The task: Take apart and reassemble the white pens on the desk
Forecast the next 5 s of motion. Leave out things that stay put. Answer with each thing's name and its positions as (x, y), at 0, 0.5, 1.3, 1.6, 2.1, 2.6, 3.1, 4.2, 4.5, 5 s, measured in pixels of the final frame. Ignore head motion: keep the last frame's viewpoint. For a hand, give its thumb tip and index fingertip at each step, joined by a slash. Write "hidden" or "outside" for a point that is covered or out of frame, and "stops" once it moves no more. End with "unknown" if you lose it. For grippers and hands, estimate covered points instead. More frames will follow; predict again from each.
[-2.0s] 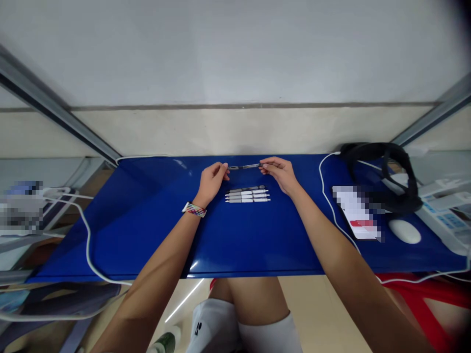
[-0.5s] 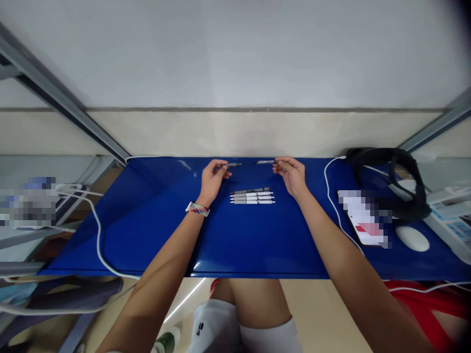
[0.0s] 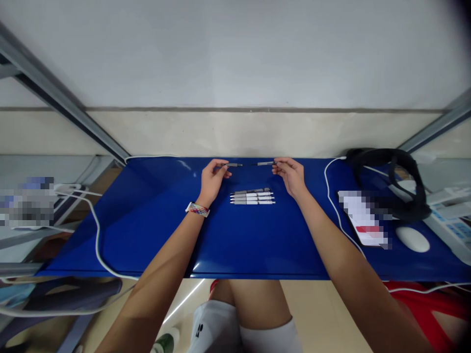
left hand: (229, 166)/(228, 164) (228, 165)/(228, 163) (230, 166)/(229, 164) (229, 166)/(229, 164) (230, 166)/(229, 163) (230, 166)/(229, 164) (230, 167)/(230, 164) (237, 170)/(237, 168) (238, 170)/(238, 175) (237, 167)/(235, 179)
right hand: (275, 162)/(275, 161) (275, 163)/(275, 161) (275, 163)/(274, 161) (275, 163)/(274, 160) (275, 163)/(274, 160) (274, 163)/(274, 161) (274, 163)/(274, 161) (272, 165)/(272, 162) (269, 168)/(268, 164) (268, 169)/(266, 165)

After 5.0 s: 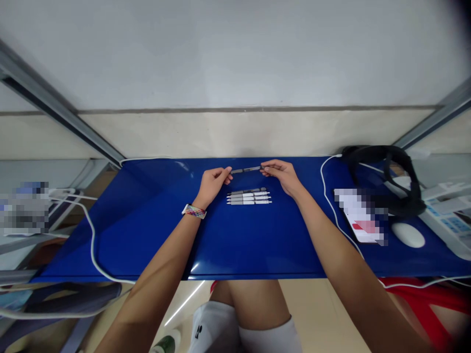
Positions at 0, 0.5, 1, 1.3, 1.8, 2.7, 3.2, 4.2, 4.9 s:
left hand: (233, 167)/(232, 179) (234, 170)/(234, 170) (236, 175)/(233, 164) (234, 171)/(233, 169) (236, 174)/(235, 167) (236, 174)/(236, 170) (232, 166)/(232, 173) (232, 165)/(231, 173) (233, 168)/(231, 166)
right hand: (263, 168)/(262, 165) (264, 168)/(263, 163) (264, 168)/(263, 164) (264, 168)/(263, 164) (263, 169)/(262, 166) (262, 171)/(262, 165) (258, 170)/(259, 165) (266, 160)/(253, 159) (266, 161)/(258, 157)

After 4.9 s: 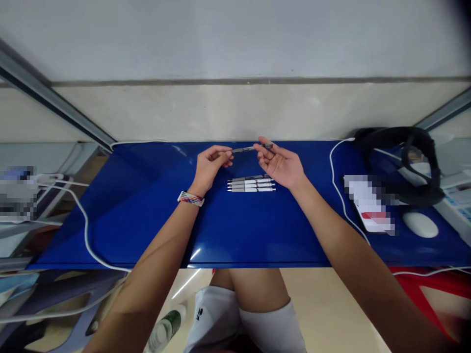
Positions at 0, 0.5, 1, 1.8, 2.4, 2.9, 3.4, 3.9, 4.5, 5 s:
right hand: (270, 144)/(262, 141) (273, 145)/(263, 141) (271, 147)/(263, 142) (273, 146)/(263, 143) (272, 149)/(267, 144) (274, 148)/(269, 144) (276, 147)/(269, 144) (275, 146)/(272, 144) (280, 144)/(272, 142) (276, 144)/(272, 144)

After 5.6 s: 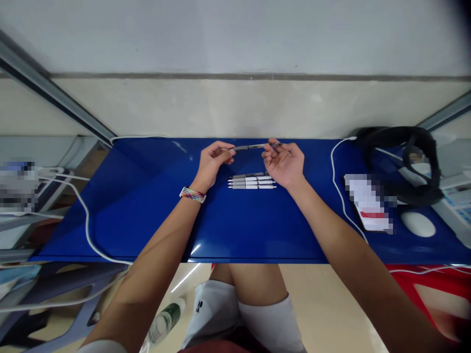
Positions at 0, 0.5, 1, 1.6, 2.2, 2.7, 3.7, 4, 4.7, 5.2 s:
dark translucent pen: (248, 147) (250, 147) (248, 148) (249, 152) (253, 162) (254, 172) (247, 171) stops
left hand: (237, 152)/(233, 148) (237, 152)/(233, 149) (236, 151)/(233, 149) (237, 155)/(233, 151) (242, 162)/(242, 162) (243, 172)/(245, 171) (228, 146)/(241, 159) (222, 145)/(237, 159) (222, 143)/(233, 164) (225, 143)/(234, 163)
right hand: (280, 142)/(274, 140) (279, 144)/(274, 140) (277, 141)/(271, 139) (269, 143)/(262, 144) (261, 156)/(262, 156) (265, 166)/(265, 169) (269, 157)/(265, 160) (269, 155)/(263, 159) (264, 158)/(258, 162) (263, 156)/(258, 161)

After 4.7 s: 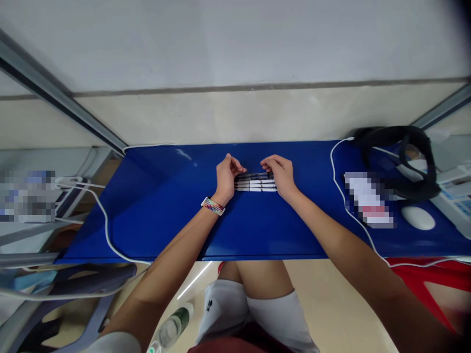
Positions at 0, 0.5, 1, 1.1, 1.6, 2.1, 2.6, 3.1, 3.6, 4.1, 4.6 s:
white pen with gray grip: (255, 189) (255, 189) (255, 189) (255, 189) (255, 189) (255, 189) (255, 189) (253, 185) (251, 166) (253, 160) (253, 158)
left hand: (228, 148)/(237, 168) (230, 148)/(239, 167) (228, 142)/(235, 162) (226, 142)/(234, 162) (224, 141)/(230, 161) (218, 140)/(228, 161) (218, 142)/(228, 161) (219, 141)/(229, 161) (235, 146)/(242, 161) (251, 159)/(246, 161) (246, 155)/(237, 165)
right hand: (267, 160)/(261, 164) (266, 158)/(261, 163) (268, 150)/(266, 156) (270, 149)/(267, 154) (265, 163)/(261, 168) (253, 190)/(252, 192) (256, 188)/(256, 186) (260, 186)/(260, 187) (260, 170)/(259, 169) (264, 156)/(263, 157) (265, 155)/(266, 153)

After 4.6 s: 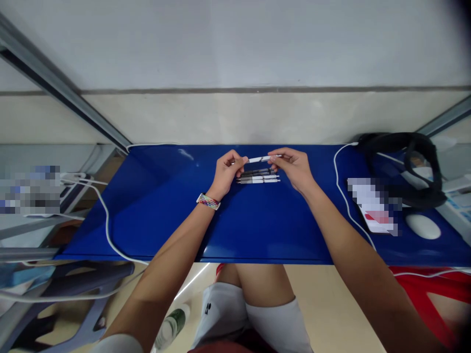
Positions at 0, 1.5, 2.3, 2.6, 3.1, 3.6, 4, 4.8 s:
left hand: (250, 157)/(240, 166) (248, 159)/(242, 152) (239, 148)/(239, 159) (249, 158)/(244, 157) (242, 151)/(240, 164) (237, 150)/(235, 154) (239, 153)/(236, 151) (241, 157)/(236, 154)
right hand: (269, 157)/(269, 155) (270, 155)/(271, 152) (270, 154)/(271, 151) (268, 154)/(270, 152) (269, 155)/(270, 152) (278, 151)/(277, 150) (281, 151)/(281, 149) (288, 150)/(286, 148)

